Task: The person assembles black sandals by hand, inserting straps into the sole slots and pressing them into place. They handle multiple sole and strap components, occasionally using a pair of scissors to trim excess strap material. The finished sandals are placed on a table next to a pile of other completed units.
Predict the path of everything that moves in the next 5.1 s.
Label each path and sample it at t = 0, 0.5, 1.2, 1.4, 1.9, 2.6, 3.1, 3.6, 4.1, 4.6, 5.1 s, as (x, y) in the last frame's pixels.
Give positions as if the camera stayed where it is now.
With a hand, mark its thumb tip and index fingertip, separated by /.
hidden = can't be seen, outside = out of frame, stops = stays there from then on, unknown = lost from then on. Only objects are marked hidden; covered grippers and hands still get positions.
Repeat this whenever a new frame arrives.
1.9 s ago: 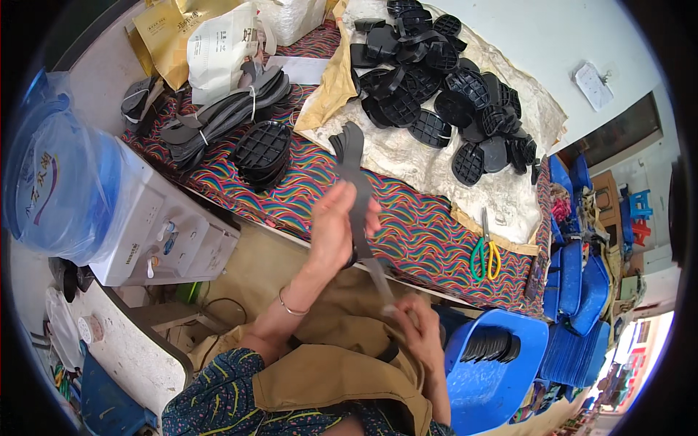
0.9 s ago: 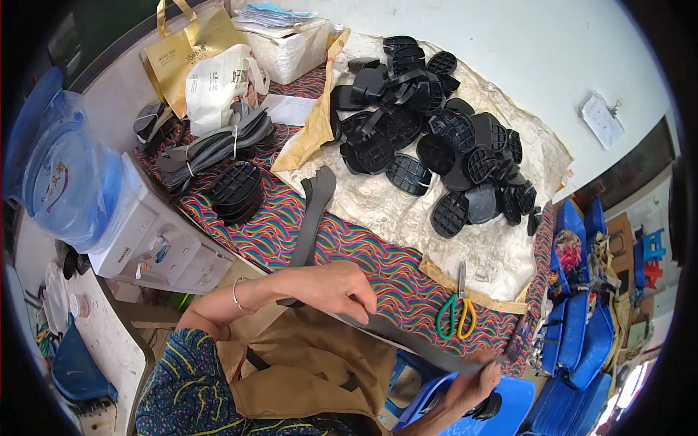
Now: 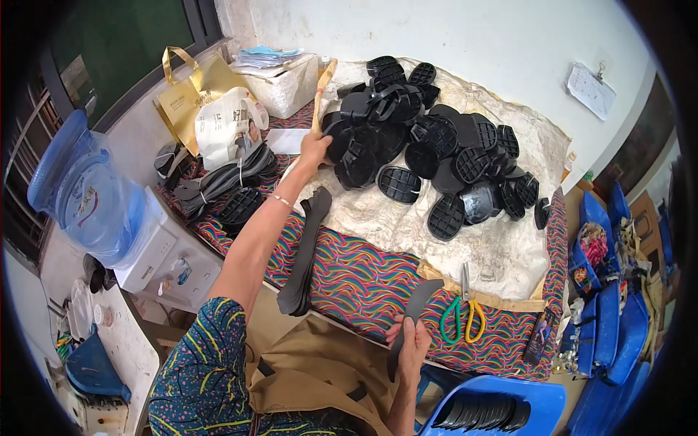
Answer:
single dark grey strip: (410, 316) (411, 319) (436, 328) (437, 365) (443, 344) (419, 319) (423, 318) (422, 319) (426, 319) (429, 324) (433, 324)
black gridded sole piece: (339, 140) (347, 187) (388, 237) (385, 269) (382, 275) (387, 320) (395, 324) (396, 324) (404, 313) (410, 315) (411, 328)
black gridded sole piece: hidden (362, 228) (414, 240) stops
black gridded sole piece: hidden (374, 186) (391, 205) (395, 211) stops
left hand: (332, 142)/(329, 137) (348, 200)/(346, 191) (380, 260)/(393, 229) (378, 293)/(394, 256) (372, 295)/(387, 260) (388, 316)/(391, 302) (396, 317)/(398, 303) (397, 317)/(400, 304) (405, 306)/(408, 294) (409, 306)/(407, 296) (393, 328)/(399, 314)
right hand: (409, 321)/(398, 317) (403, 318)/(405, 315) (440, 322)/(431, 315) (444, 364)/(445, 345) (446, 342)/(447, 324) (417, 323)/(411, 318) (418, 326)/(422, 309) (419, 329)/(423, 313) (416, 340)/(419, 325) (416, 346)/(417, 334) (430, 345)/(433, 329)

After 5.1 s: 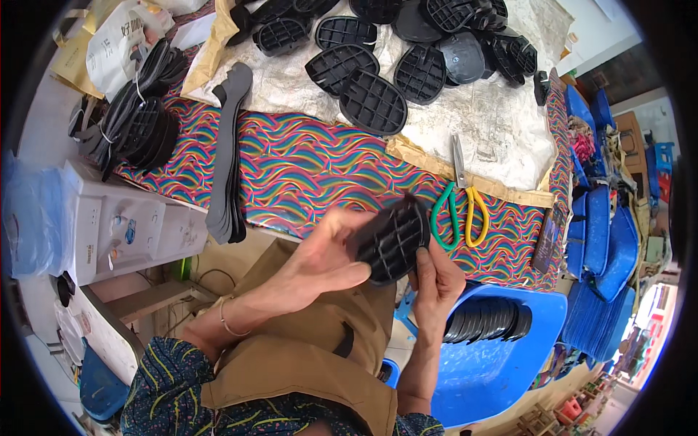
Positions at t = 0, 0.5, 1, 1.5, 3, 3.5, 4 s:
single dark grey strip: (421, 227) (356, 255) (383, 282) (392, 284) (414, 213) (417, 211) (420, 215)
black gridded sole piece: (390, 240) (333, 283) (370, 288) (352, 307) (396, 255) (401, 254) (408, 256)
left hand: (360, 251)/(368, 222) (353, 284)/(390, 238) (326, 286)/(401, 248) (348, 302)/(377, 270) (402, 246)/(408, 201) (409, 245)/(414, 202) (414, 246)/(420, 206)
right hand: (420, 259)/(422, 234) (383, 276)/(379, 244) (421, 284)/(425, 280) (429, 287)/(434, 277) (410, 275)/(402, 268) (427, 279)/(434, 260) (396, 296)/(400, 278)

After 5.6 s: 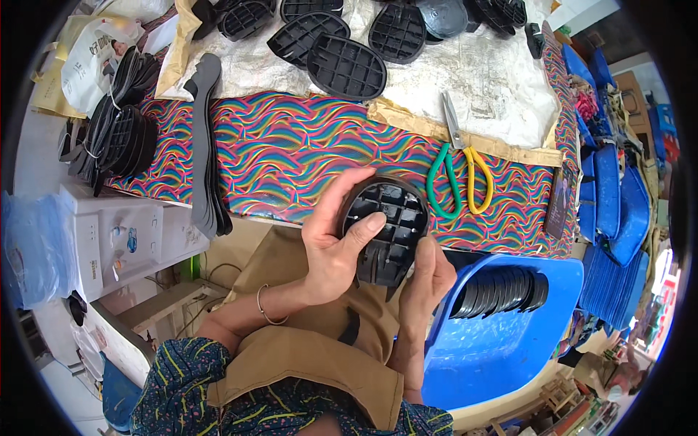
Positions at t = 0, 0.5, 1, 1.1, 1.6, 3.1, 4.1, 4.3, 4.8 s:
single dark grey strip: (387, 181) (396, 195) (398, 211) (398, 214) (394, 228) (396, 224) (383, 194) (382, 203) (368, 209)
black gridded sole piece: (385, 232) (388, 240) (386, 253) (385, 254) (384, 267) (381, 267) (375, 204) (376, 210) (362, 216)
left hand: (381, 219)/(363, 170) (391, 231)/(383, 183) (391, 241)/(401, 199) (391, 244)/(404, 203) (392, 262)/(410, 205) (384, 254)/(414, 201) (344, 197)/(364, 169) (357, 210)/(373, 184) (345, 215)/(360, 186)
right hand: (426, 236)/(404, 234) (422, 230)/(420, 218) (423, 235)/(424, 221) (425, 239)/(424, 226) (417, 243)/(419, 235) (406, 231)/(408, 218) (405, 208)/(427, 173) (374, 216)/(389, 192) (368, 227)/(388, 203)

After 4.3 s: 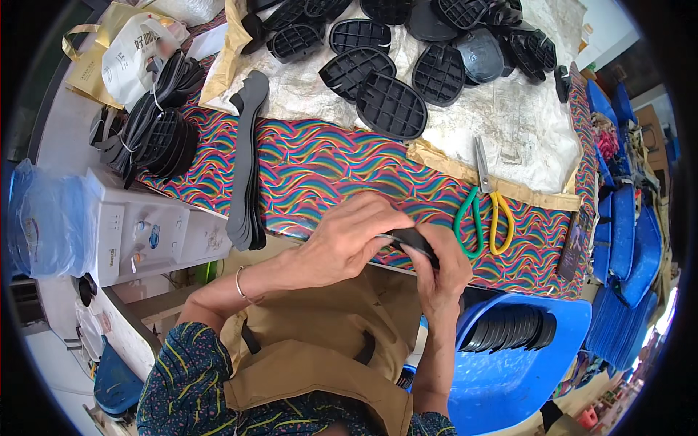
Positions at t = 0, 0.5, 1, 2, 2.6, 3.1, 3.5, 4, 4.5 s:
single dark grey strip: (412, 239) (399, 243) (403, 233) (427, 219) (438, 222) (431, 216) (426, 222) (421, 223) (427, 248)
black gridded sole piece: (406, 244) (393, 249) (397, 241) (418, 225) (433, 229) (424, 220) (421, 226) (415, 227) (415, 271)
left hand: (389, 243)/(407, 221) (378, 246)/(395, 222) (383, 232)/(382, 212) (391, 227)/(415, 198) (405, 233)/(432, 220) (406, 223)/(433, 207) (413, 230)/(435, 211) (403, 232)/(425, 210) (404, 282)/(423, 283)
right hand: (403, 250)/(419, 229) (396, 259)/(417, 239) (406, 245)/(422, 234) (454, 239)/(458, 229) (445, 224)/(446, 233) (460, 232)/(456, 235) (443, 239)/(455, 222) (432, 236)/(443, 241) (472, 256)/(425, 263)

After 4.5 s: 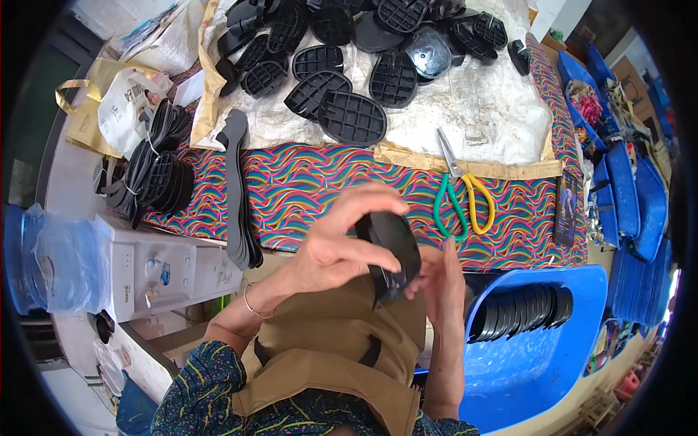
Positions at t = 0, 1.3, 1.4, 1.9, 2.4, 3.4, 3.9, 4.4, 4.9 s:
single dark grey strip: (395, 232) (442, 205) (448, 207) (475, 199) (402, 200) (268, 186) (288, 185) (300, 176) (297, 173)
black gridded sole piece: (387, 256) (438, 244) (444, 245) (470, 238) (401, 241) (275, 217) (285, 225) (306, 220) (305, 218)
left hand: (381, 269)/(396, 265) (425, 231)/(431, 211) (436, 245)/(438, 207) (460, 238)/(464, 215) (377, 221)/(389, 215) (265, 189)/(281, 185) (264, 187)/(283, 193) (267, 187)/(314, 162) (256, 180)/(304, 166)
right hand: (452, 238)/(408, 254) (485, 249)/(464, 230) (490, 248)/(468, 230) (509, 240)/(488, 223) (451, 229)/(426, 221) (287, 180)/(288, 189) (322, 216)/(319, 199) (357, 199)/(336, 186) (356, 213)/(341, 198)

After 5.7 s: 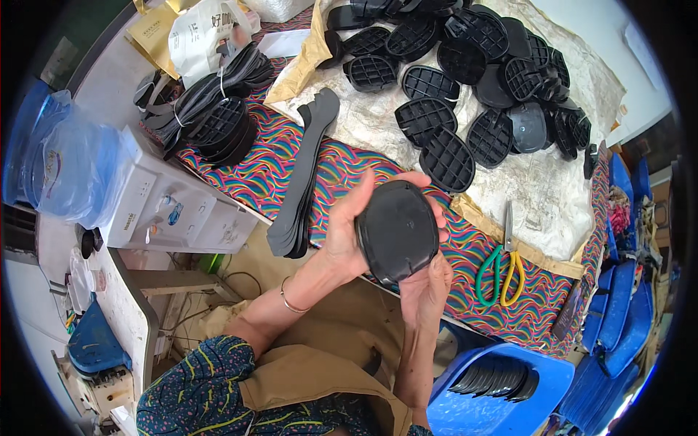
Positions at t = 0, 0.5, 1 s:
single dark grey strip: (397, 183) (423, 224) (422, 211)
black gridded sole piece: (397, 231) (407, 237) (408, 256)
left hand: (362, 164)/(428, 183) (406, 184)/(425, 192) (409, 219)/(412, 209)
right hand: (440, 259)/(420, 237) (419, 264)/(433, 240) (442, 247)/(443, 231)

